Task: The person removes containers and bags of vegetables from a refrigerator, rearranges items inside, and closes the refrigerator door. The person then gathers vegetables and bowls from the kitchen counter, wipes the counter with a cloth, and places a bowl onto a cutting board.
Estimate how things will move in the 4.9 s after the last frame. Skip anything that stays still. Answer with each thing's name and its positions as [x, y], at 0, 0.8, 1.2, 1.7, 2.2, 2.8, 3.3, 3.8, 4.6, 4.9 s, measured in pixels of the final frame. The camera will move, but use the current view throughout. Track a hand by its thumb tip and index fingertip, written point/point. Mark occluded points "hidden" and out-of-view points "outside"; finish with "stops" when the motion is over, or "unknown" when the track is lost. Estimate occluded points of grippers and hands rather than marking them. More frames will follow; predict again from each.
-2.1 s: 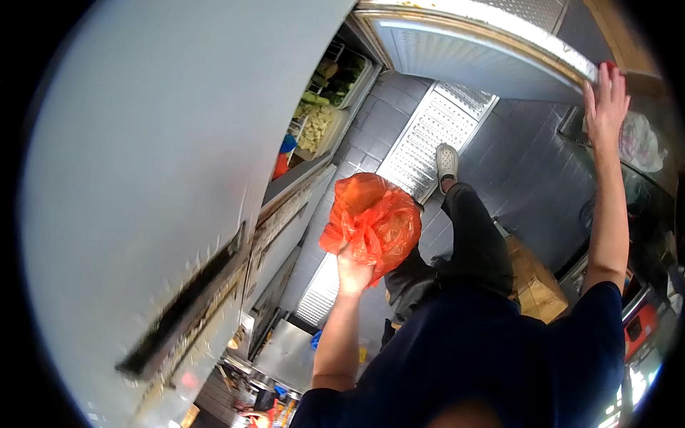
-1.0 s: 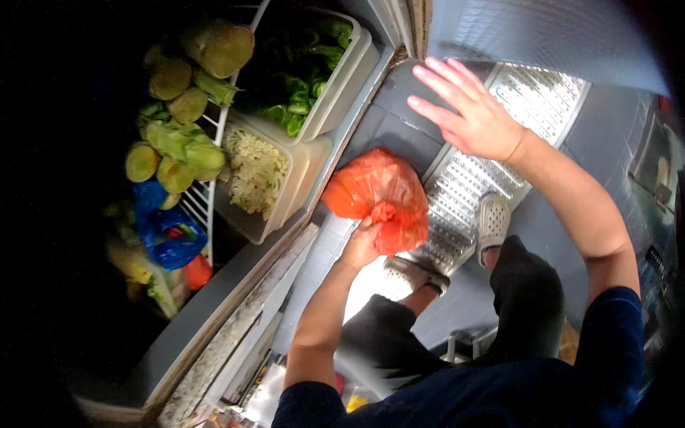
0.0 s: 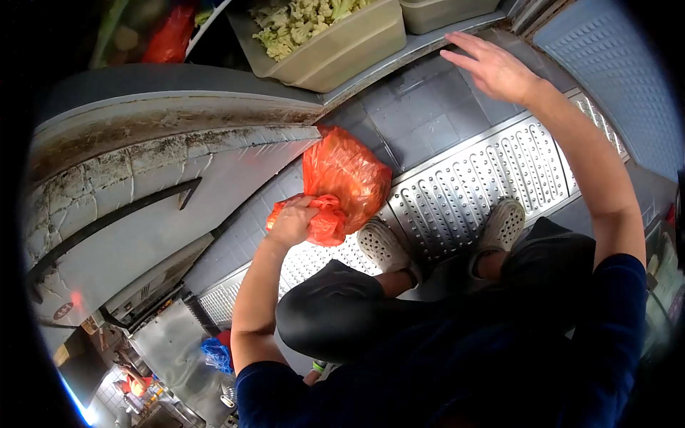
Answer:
red plastic bag of orange-brown vegetables: [326, 209] [318, 204] [344, 181] stops
red plastic bag of green vegetables: [348, 171] [354, 138] stops
plastic tub of green peppers: [444, 9] [444, 9] [444, 9] [444, 9] [444, 9] outside [521, 55] [552, 152] [544, 150] [531, 139]
plastic tub of leafy greens: [452, 21] [452, 21] [452, 21] [452, 21] [452, 21] [450, 31] [488, 103] [541, 170] [533, 164] [525, 158]
left hand: [307, 223]/[315, 214] [276, 219]/[274, 190] [317, 191]/[310, 177] [299, 220]/[282, 200] [316, 224]/[306, 188] [347, 239]/[343, 198] [439, 58]/[402, 55] [508, 138]/[493, 129] [488, 129]/[481, 128] [470, 126]/[469, 127]
right hand: [480, 70]/[446, 50] [547, 64]/[540, 34] [547, 63]/[545, 34] [555, 65]/[550, 41] [510, 9]/[526, 2] outside [583, 143]/[575, 128] [587, 213]/[584, 199] [593, 189]/[591, 185] [590, 176]/[584, 165]

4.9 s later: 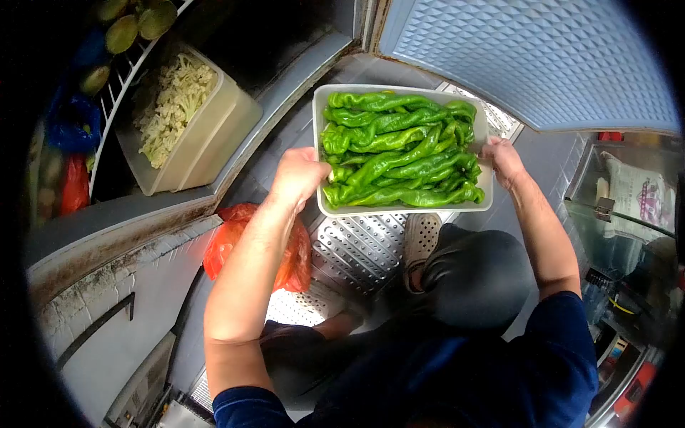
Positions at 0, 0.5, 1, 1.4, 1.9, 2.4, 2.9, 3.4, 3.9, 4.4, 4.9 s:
plastic tub of green peppers: [402, 150] [352, 169] [279, 251] [270, 289] [228, 367] [223, 352] [221, 347] stops
plastic tub of leafy greens: [411, 165] [390, 162] [369, 159] stops
plastic tub of cauliflower florets: [180, 116] [180, 116] [180, 116] [180, 116] [180, 116] [180, 116] [180, 116] [180, 116] [191, 120] [204, 129] [206, 127]
left hand: [328, 170]/[328, 171] [246, 235]/[251, 229] [212, 315]/[214, 312] [227, 343]/[226, 334] [256, 410]/[259, 406] [253, 355]/[259, 355] [116, 249]/[94, 231] [196, 170]/[171, 138] [196, 170]/[193, 171] [220, 194]/[210, 190] [228, 187]/[207, 193]
right hand: [482, 153]/[471, 145] [462, 132]/[459, 136] [351, 216]/[367, 220] [310, 263]/[326, 260] [247, 158]/[247, 147] [402, 97]/[391, 70] [415, 100]/[408, 71] [424, 111]/[428, 87] [435, 123]/[439, 100] [300, 48]/[292, 23] [243, 7]/[235, 1]

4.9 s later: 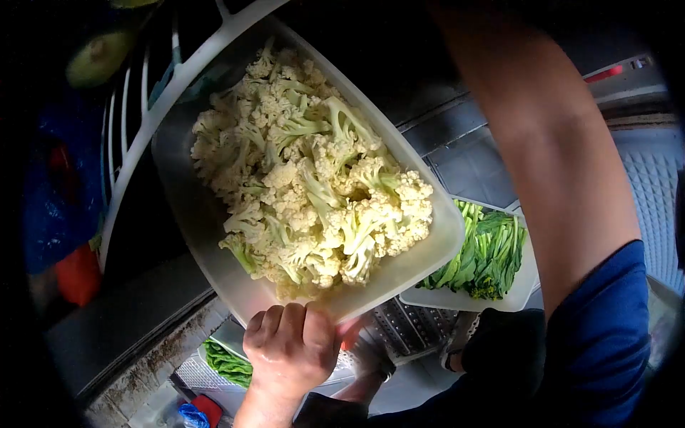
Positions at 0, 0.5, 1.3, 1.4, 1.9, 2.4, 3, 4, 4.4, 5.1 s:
plastic tub of cauliflower florets: [308, 182] [308, 177] [310, 180] [308, 182] [303, 189] [305, 196] [316, 194] [295, 145] [277, 148] [256, 197]
plastic tub of dark green cucumbers: hidden hidden [403, 12] [379, 17] [351, 32] [376, 39] [395, 37] hidden hidden hidden
left hand: [345, 316]/[312, 315] [337, 314]/[311, 313] [345, 312]/[321, 324] [344, 311]/[321, 325] [350, 310]/[327, 324] [362, 306]/[338, 322] [365, 307]/[345, 325] [278, 265]/[254, 243] [261, 232]/[237, 196] unknown
right hand: outside [376, 11]/[369, 3] [386, 59]/[379, 52] [423, 11]/[432, 13] [394, 21]/[400, 26] [405, 53]/[408, 59] [382, 95]/[377, 114] outside [390, 14]/outside [532, 372]/[526, 344]

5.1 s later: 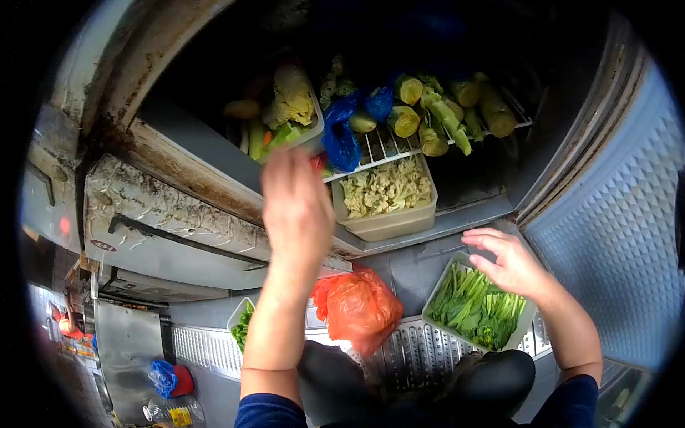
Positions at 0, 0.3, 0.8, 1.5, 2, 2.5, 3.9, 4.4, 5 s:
plastic tub of mixed onion, carrot and cabbage: [278, 116] [281, 113] [283, 111] [330, 167] [387, 237] [423, 310] [419, 361] stops
left hand: [312, 175]/[303, 149] [284, 156]/[279, 143] [287, 142]/[289, 131] [347, 118]/[338, 113] [412, 318]/[418, 310] [373, 286]/[383, 262] [382, 198]/[376, 187] [283, 84]/[271, 79] [241, 57]/[227, 61]
right hand: [474, 260]/[467, 240] [465, 273]/[457, 254] [474, 273]/[466, 253] [415, 88]/[384, 109] [436, 252]/[425, 218] [475, 327]/[456, 289] [466, 314]/[460, 277] [500, 332]/[499, 298] [522, 337]/[524, 312]

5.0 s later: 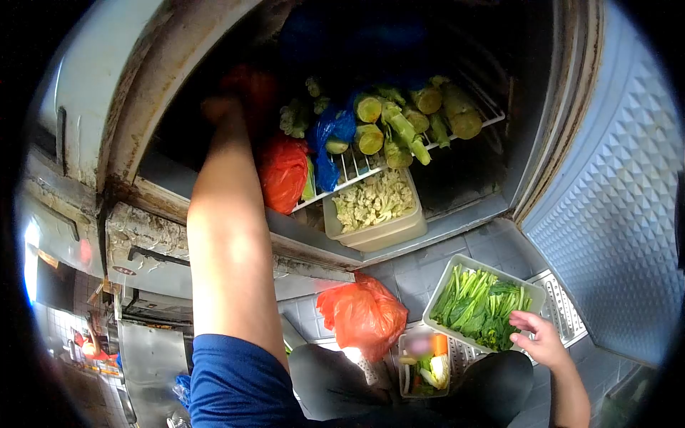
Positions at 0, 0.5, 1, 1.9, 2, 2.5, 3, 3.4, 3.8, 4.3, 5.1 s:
red plastic bag of orange-brown vegetables: [362, 317] [362, 317] [362, 317] [362, 316] [363, 314] [362, 315] [366, 316] [367, 325] [404, 289] [363, 221] [275, 164]
plastic tub of leafy greens: [482, 306] [482, 306] [503, 320] [525, 335] [534, 344] [534, 357] stops
red plastic bag with dark contents: [248, 91] [277, 115] [472, 295] [517, 332] [527, 341] [523, 365] stops
left hand: [228, 94]/[216, 98] [241, 160]/[233, 147] [449, 350]/[463, 334] [343, 330]/[364, 300] [343, 330]/[362, 299] [347, 324]/[359, 302] [354, 326]/[342, 288] [355, 330]/[361, 314] [368, 303]/[376, 280] [296, 257]/[301, 213] [274, 180]/[263, 178]
right hand: [512, 340]/[514, 314] [508, 281]/[499, 251] [540, 280]/[534, 273] [558, 372]/[564, 364] [558, 385]/[563, 380] [568, 387]/[584, 377] [557, 365]/[571, 350] [553, 332]/[566, 314] [467, 337]/[482, 274] [430, 294]/[465, 184] [428, 285]/[435, 227]

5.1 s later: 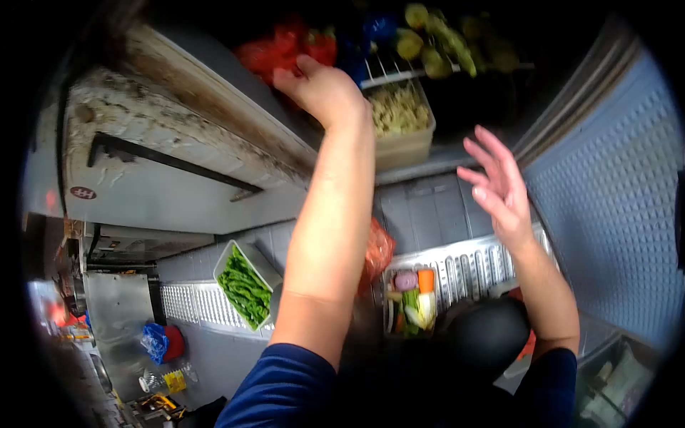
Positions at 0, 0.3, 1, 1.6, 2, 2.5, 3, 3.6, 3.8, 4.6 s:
red plastic bag of orange-brown vegetables: [291, 51] [296, 74] stops
red plastic bag of green vegetables: [377, 251] [377, 251] [359, 244] [411, 238] [533, 157] outside hidden hidden hidden hidden
plastic tub of mixed onion, carrot and cabbage: [411, 302] [411, 302] [411, 302] [411, 302] [411, 302] [411, 302] [411, 302] [420, 299] [418, 300] [473, 164]
left hand: [299, 58]/[281, 58] [382, 209]/[394, 196] [345, 256]/[343, 252] [389, 222]/[399, 208] [465, 250]/[469, 202] [434, 25]/outside unknown
right hand: [479, 190]/[484, 134] [513, 208]/[515, 170] [531, 258]/[535, 239] [499, 261]/[497, 242] [561, 213]/[518, 186] outside unknown

